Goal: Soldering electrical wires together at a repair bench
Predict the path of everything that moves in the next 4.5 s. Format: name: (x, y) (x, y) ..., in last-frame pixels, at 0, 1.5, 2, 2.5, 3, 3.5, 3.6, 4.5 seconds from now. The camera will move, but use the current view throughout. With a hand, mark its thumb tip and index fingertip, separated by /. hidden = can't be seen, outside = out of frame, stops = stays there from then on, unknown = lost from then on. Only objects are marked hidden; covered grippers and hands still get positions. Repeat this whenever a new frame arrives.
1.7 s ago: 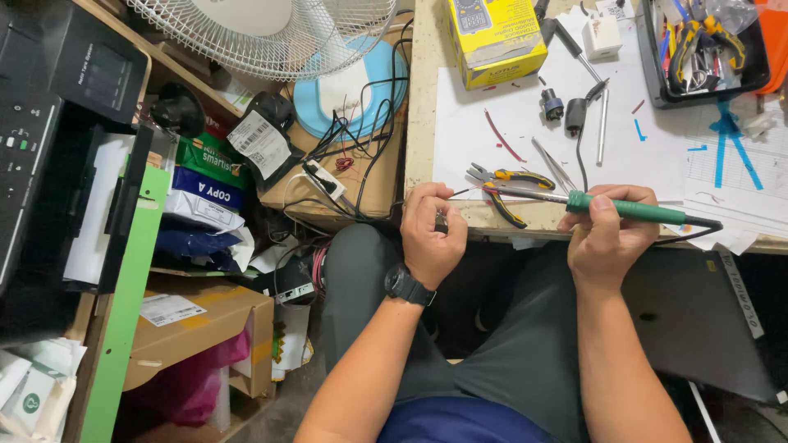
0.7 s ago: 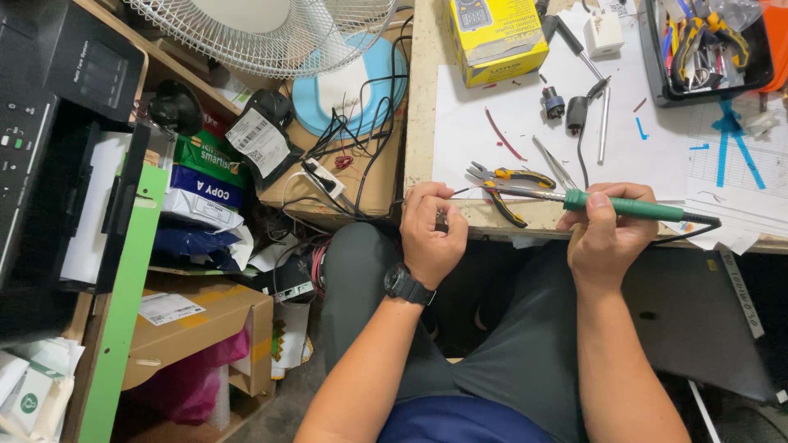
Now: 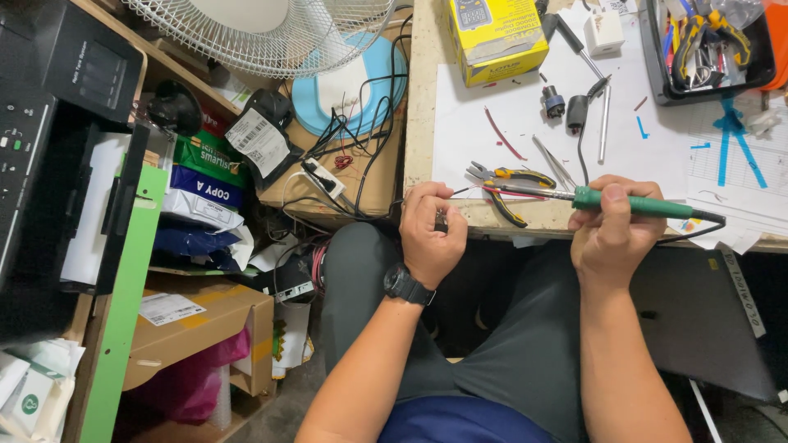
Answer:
right hand: (614, 187)/(611, 199) (601, 185)/(596, 205) stops

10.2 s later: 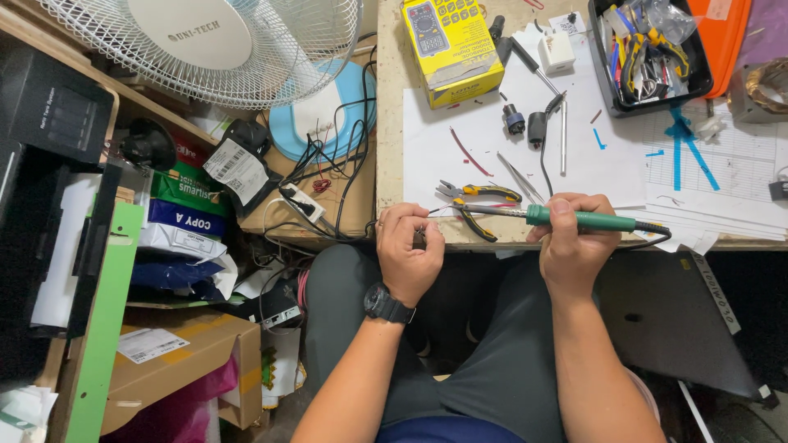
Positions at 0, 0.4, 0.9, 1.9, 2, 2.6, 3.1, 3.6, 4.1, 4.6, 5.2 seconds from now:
green soldering iron: (561, 218) (562, 218) (562, 218) (562, 218) (563, 218) (563, 218) (563, 218) (563, 218) (569, 217) (574, 216) outside
right hand: (560, 198)/(560, 218) (561, 197)/(560, 217) (559, 197)/(559, 217) (560, 199)/(561, 218) (561, 199)/(560, 218) (560, 199)/(559, 217) (561, 198)/(561, 216) (560, 197)/(561, 216) (569, 197)/(568, 217) (573, 194)/(573, 215) outside

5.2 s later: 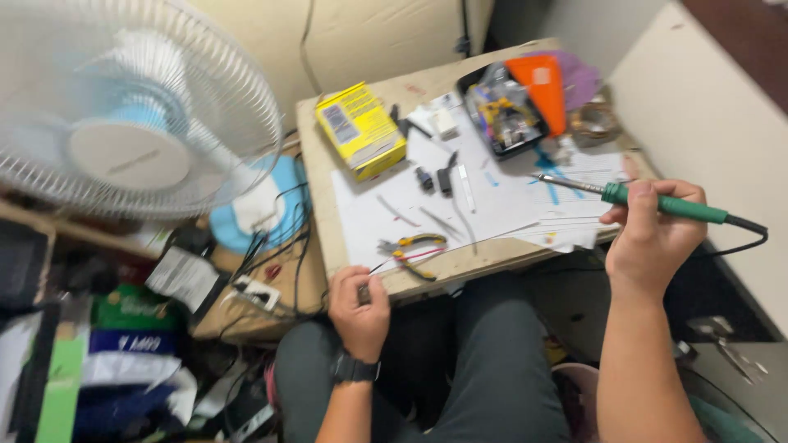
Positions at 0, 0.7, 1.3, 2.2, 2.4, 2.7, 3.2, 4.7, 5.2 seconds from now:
green soldering iron: (640, 199) (662, 135) (637, 93) (605, 111) (598, 114) (587, 121) stops
short red wire piece: (395, 212) (395, 212) (395, 212) (395, 212) (395, 212) (395, 212) (395, 212) (396, 192) (507, 229)
thin black cable: (372, 271) (374, 269) (375, 268) (315, 296) (314, 294) (355, 280) (370, 273) (369, 266) (364, 271)
left hand: (371, 277)/(372, 285) (376, 276)/(374, 282) (374, 275)/(374, 282) (363, 266)/(360, 267) (369, 266)/(365, 265) (370, 269)/(363, 257) (362, 275)/(368, 255) (371, 265)/(373, 250) (368, 272)/(367, 263)
right hand: (642, 185)/(650, 194) (657, 125)/(660, 132) (603, 112)/(652, 80) (374, 282)/(376, 262) (374, 275)/(368, 275) (446, 248)/(447, 248) (458, 263)/(460, 261) (416, 216)/(408, 205) (487, 240)/(489, 237)

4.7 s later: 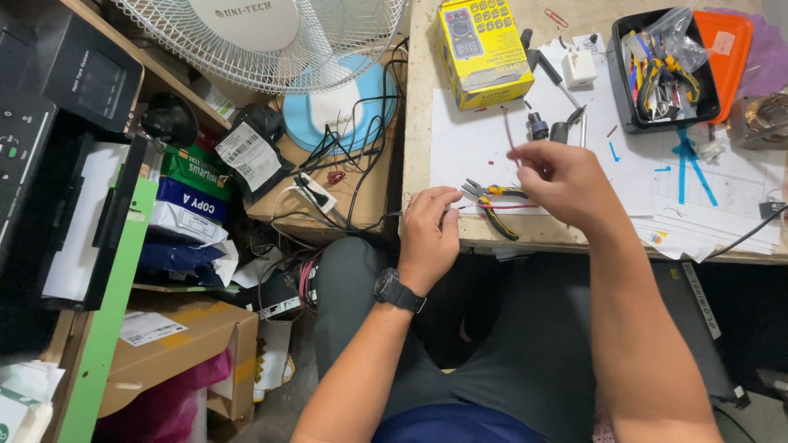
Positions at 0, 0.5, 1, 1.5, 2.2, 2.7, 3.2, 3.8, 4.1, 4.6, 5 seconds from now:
short red wire piece: (511, 138) (623, 218) (579, 212) (561, 230) (545, 251) (536, 262) (502, 264) (497, 262) (501, 263) (496, 262) (493, 262)
left hand: (454, 209)/(462, 194) (455, 216)/(459, 206) (459, 217)/(462, 208) (462, 226)/(463, 214) (505, 265)/(507, 268) (491, 259)/(493, 269) (486, 261)/(482, 266) (492, 261)/(496, 252) (497, 261)/(500, 256) (490, 261)/(494, 257) (488, 259)/(491, 256)
right hand: (524, 172)/(517, 157) (592, 222)/(594, 221) (550, 231)/(550, 223) (539, 237)/(544, 228) (515, 256)/(523, 251) (510, 266)/(520, 256) (504, 279)/(505, 265) (504, 265)/(502, 261) (507, 266)/(505, 262) (501, 269)/(500, 264) (497, 266)/(498, 262)

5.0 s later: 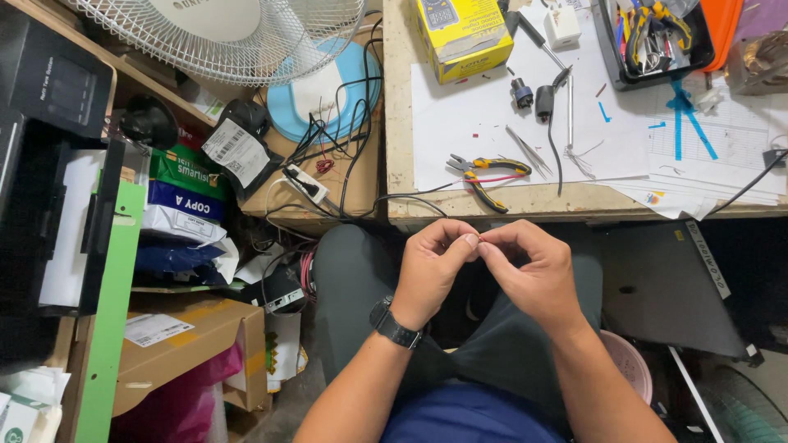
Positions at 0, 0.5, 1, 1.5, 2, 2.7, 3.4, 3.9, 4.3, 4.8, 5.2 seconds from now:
short red wire piece: (478, 239) (481, 239) (481, 237) (483, 235) (482, 234) (510, 201) (479, 189) (464, 189) stops
thin black cable: (424, 192) (424, 192) (424, 192) (424, 192) (424, 192) (441, 188) (435, 193) stops
left hand: (473, 236)/(476, 233) (476, 237)/(477, 232) (478, 236)/(478, 231) (478, 235)/(479, 230) (475, 235)/(476, 232) (444, 188)/(448, 173) (454, 184)/(457, 180) stops
right hand: (481, 243)/(481, 238) (485, 243)/(481, 238) (484, 243)/(483, 236) (487, 237)/(484, 234) (492, 235)/(489, 232) (511, 200)/(507, 192) (491, 188)/(488, 184) (472, 184)/(468, 180) stops

